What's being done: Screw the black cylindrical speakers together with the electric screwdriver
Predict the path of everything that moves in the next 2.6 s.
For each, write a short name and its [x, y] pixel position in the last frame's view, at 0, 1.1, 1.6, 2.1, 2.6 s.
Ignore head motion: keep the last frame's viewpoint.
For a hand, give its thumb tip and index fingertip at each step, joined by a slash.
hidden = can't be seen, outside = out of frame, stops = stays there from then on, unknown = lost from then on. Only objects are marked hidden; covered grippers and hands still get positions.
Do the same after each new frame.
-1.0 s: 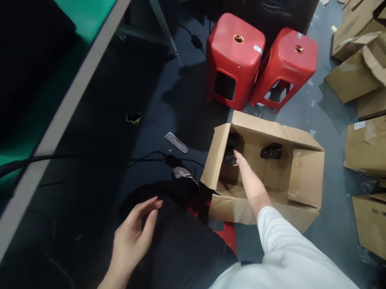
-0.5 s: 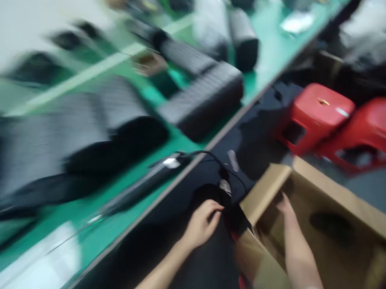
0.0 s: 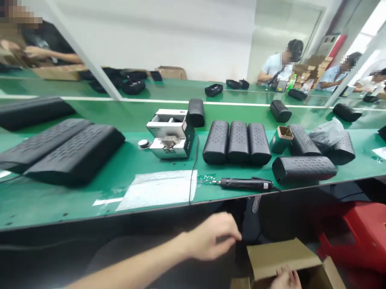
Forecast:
black electric screwdriver: [244, 185] hidden outside hidden hidden
small round black puck with silver top: [144, 144] hidden [137, 140] [135, 141] [143, 165]
left hand: [232, 237]/[239, 238] [147, 142]/[143, 134] [150, 140]/[146, 138] [148, 143]/[145, 133] [151, 171]/[157, 162]

